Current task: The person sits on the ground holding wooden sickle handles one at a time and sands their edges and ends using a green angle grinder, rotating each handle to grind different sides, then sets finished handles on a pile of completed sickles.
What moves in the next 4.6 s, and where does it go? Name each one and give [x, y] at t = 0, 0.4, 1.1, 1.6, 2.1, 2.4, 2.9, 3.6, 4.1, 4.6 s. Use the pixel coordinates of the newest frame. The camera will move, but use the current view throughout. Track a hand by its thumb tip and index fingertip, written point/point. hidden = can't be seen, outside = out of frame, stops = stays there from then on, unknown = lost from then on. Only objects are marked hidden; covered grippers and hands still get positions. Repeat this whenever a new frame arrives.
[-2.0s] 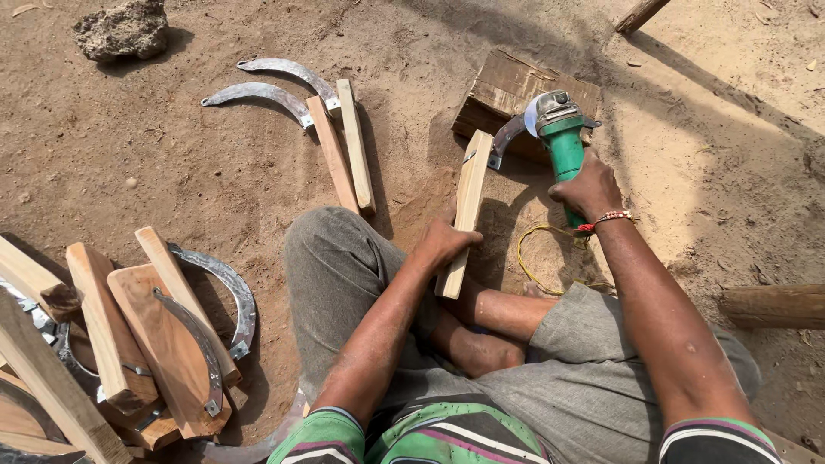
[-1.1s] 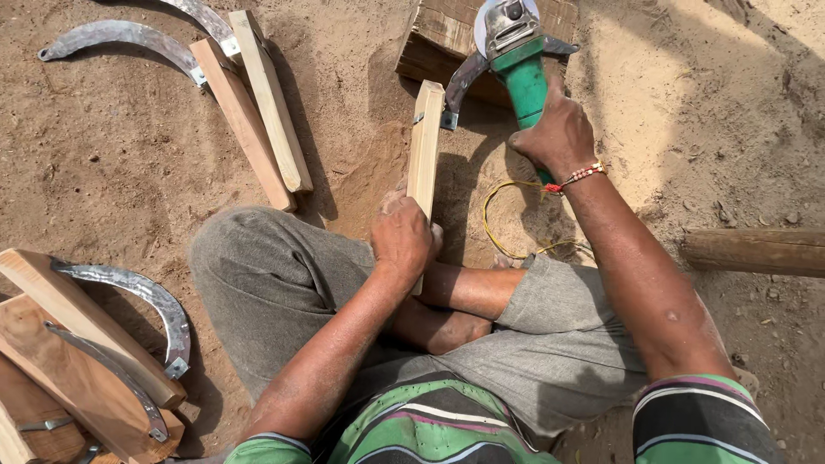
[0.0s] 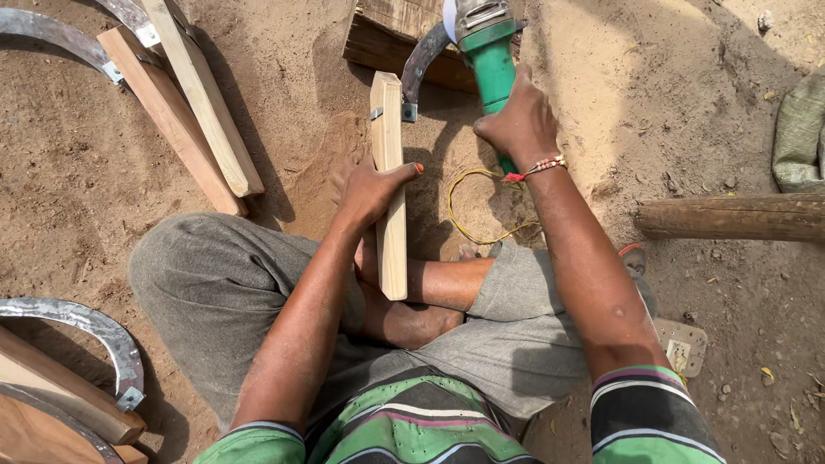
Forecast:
green angle grinder: [494, 71] [539, 55] [519, 61] [526, 77] [520, 75] [505, 82] [397, 101] [445, 68] [478, 71] [497, 86]
sickle with pale wooden handle: [389, 170] [403, 176] [428, 201] [434, 202] [429, 199] [424, 198] [341, 199] [378, 190] [392, 194] [400, 193]
left hand: [416, 170]/[381, 162] [423, 175]/[397, 169] [441, 196]/[427, 189] [449, 202]/[428, 186] [441, 195]/[430, 179] [433, 196]/[423, 182] [357, 199]/[355, 193] [397, 200]/[381, 181] [413, 206]/[387, 181] [422, 201]/[396, 181]
right hand: [492, 123]/[521, 78] [512, 106]/[546, 71] [505, 117]/[536, 79] [511, 125]/[545, 91] [497, 131]/[531, 92] [487, 138]/[518, 99] [414, 158]/[428, 114] [458, 124]/[481, 67] [483, 130]/[509, 83] [496, 141]/[523, 95]

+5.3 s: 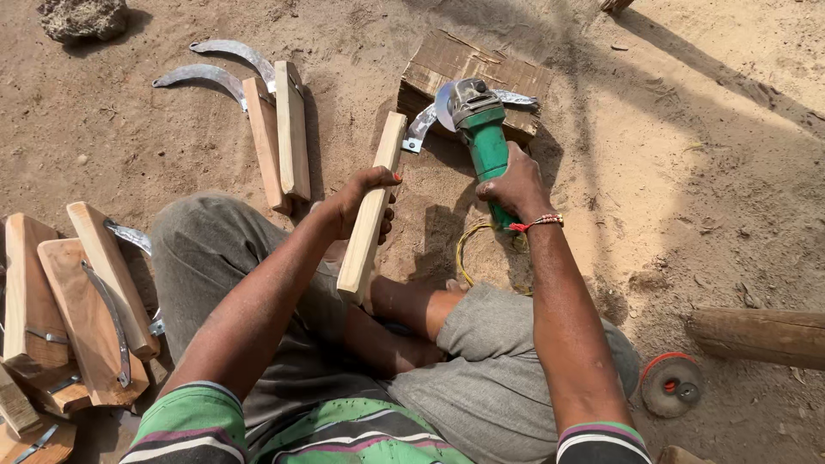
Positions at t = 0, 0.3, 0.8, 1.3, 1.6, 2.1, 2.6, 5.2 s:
green angle grinder: [486, 144] [483, 132] [496, 161] [501, 157] [483, 167] [517, 149] [499, 157] [496, 142]
sickle with pale wooden handle: [376, 191] [390, 188] [404, 198] [411, 228] [400, 237] [411, 250] [416, 259] hidden
left hand: [398, 179]/[395, 201] [410, 168]/[406, 194] [417, 178]/[417, 206] [423, 202]/[429, 230] [407, 209]/[417, 236] [420, 223]/[427, 249] [420, 231]/[424, 257] unknown
right hand: [481, 195]/[499, 157] [480, 181]/[499, 149] [491, 204]/[509, 167] [492, 205]/[517, 167] [483, 209]/[506, 174] [494, 201]/[523, 173] [488, 207]/[520, 172] [484, 181]/[491, 154]

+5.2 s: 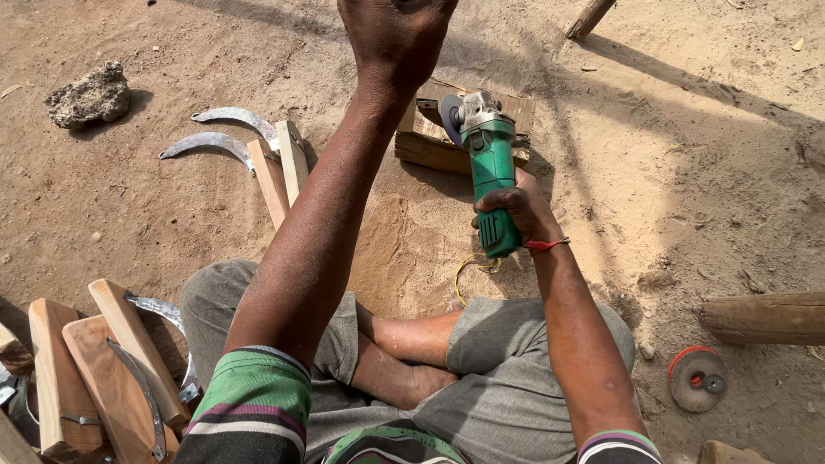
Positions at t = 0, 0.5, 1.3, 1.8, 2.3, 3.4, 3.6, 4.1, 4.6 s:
green angle grinder: [490, 165] [521, 176] [497, 170] [491, 176] [546, 173] [537, 160] [517, 155] [477, 167] [461, 138]
sickle with pale wooden handle: hidden hidden [370, 95] [387, 91] [400, 109] [411, 192] [407, 195] [405, 200] [393, 192]
right hand: [485, 203]/[487, 177] [509, 217]/[531, 191] [485, 213]/[503, 183] [482, 222]/[500, 195] [524, 212]/[544, 191] [532, 206]/[552, 177] [510, 203]/[533, 183] [485, 209]/[499, 189] [450, 180]/[470, 166]

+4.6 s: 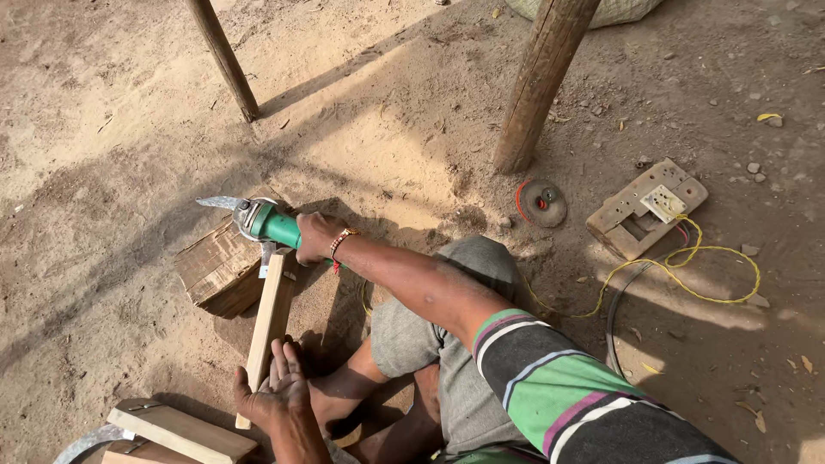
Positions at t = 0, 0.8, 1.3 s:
green angle grinder: [280, 228] [304, 229] [354, 204]
sickle with pale wooden handle: [268, 322] [278, 309] [278, 309]
left hand: [234, 372]/[263, 354] [292, 348]/[303, 336] [368, 195]/[391, 202]
right hand: [309, 258]/[309, 235] [339, 253]/[333, 228] [396, 218]/[369, 185]

